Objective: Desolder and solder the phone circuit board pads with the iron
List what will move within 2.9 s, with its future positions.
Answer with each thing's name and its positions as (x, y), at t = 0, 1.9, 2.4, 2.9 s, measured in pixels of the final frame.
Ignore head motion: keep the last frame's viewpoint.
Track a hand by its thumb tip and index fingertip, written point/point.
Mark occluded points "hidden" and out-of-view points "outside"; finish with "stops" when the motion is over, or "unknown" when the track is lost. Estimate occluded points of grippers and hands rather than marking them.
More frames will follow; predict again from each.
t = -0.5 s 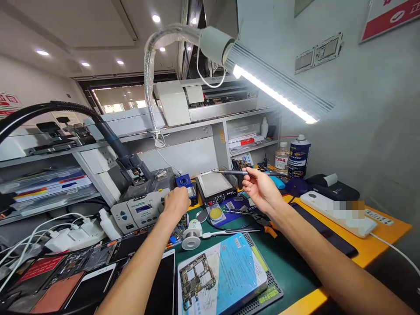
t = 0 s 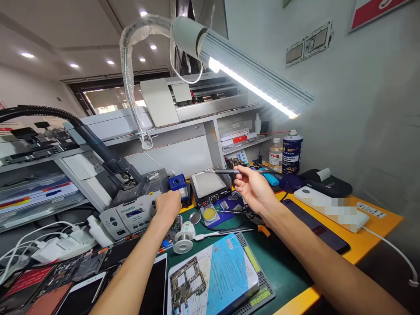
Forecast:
round teal desoldering wick spool: hidden (177, 305) (171, 298) (165, 291)
left hand: (183, 203)/(179, 197) (167, 305)/(192, 288) unknown

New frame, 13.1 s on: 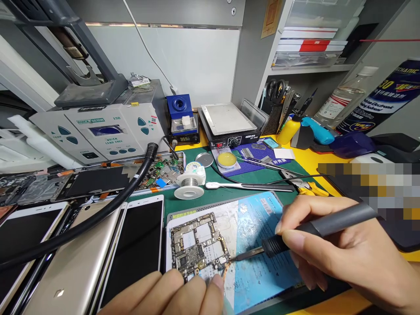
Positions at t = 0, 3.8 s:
gray soldering iron: (312, 231) (369, 179)
right hand: (275, 250)/(287, 246) (304, 168)/(330, 197)

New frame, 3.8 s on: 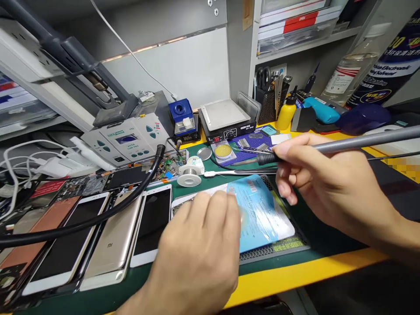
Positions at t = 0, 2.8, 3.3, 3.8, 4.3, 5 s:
phone circuit board: (178, 210) (175, 229) (180, 237) (177, 238) (180, 242) (193, 224)
left hand: (229, 226)/(235, 201) (157, 253)/(147, 204) (160, 253)/(156, 214) (160, 251)/(155, 211) (159, 251)/(159, 218) (184, 239)/(190, 199)
right hand: (269, 148)/(289, 169) (272, 142)/(283, 157) (272, 142)/(282, 155) (271, 143)/(282, 156) (270, 143)/(283, 156) (270, 146)/(285, 161)

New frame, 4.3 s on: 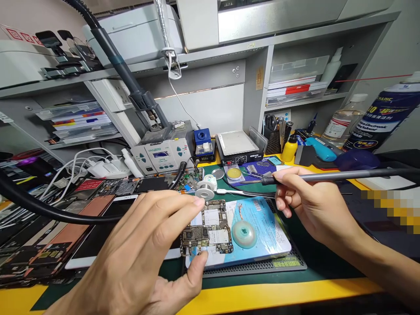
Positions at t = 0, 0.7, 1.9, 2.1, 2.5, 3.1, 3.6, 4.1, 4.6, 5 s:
gray soldering iron: (306, 179) (302, 179) (303, 176) (300, 178) (284, 183) (270, 182) (250, 184) (248, 205) stops
round teal desoldering wick spool: (244, 234) (244, 234) (251, 246) (192, 215) (188, 193) (192, 190) (192, 197) stops
left hand: (189, 236)/(204, 204) (200, 239)/(209, 206) (231, 254)/(241, 244) (178, 226)/(195, 207) (184, 197)/(194, 190) (205, 193)/(202, 186) (206, 202)/(207, 196) (210, 202)/(212, 195) stops
right hand: (271, 172)/(281, 182) (271, 173)/(282, 185) (272, 169)/(281, 183) (271, 171)/(280, 185) (262, 178)/(265, 185) (251, 182)/(261, 193) (232, 191)/(241, 200) (229, 222)/(237, 214) (222, 213)/(239, 217) (223, 217)/(239, 219)

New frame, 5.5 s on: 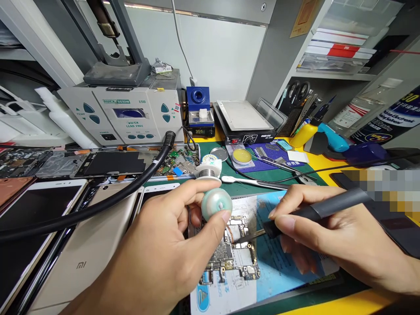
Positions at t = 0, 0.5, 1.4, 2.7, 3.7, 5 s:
right hand: (262, 233)/(284, 235) (263, 226)/(283, 234) (263, 221)/(283, 236) (261, 235)/(284, 238) (262, 223)/(283, 237) (267, 217)/(285, 236)

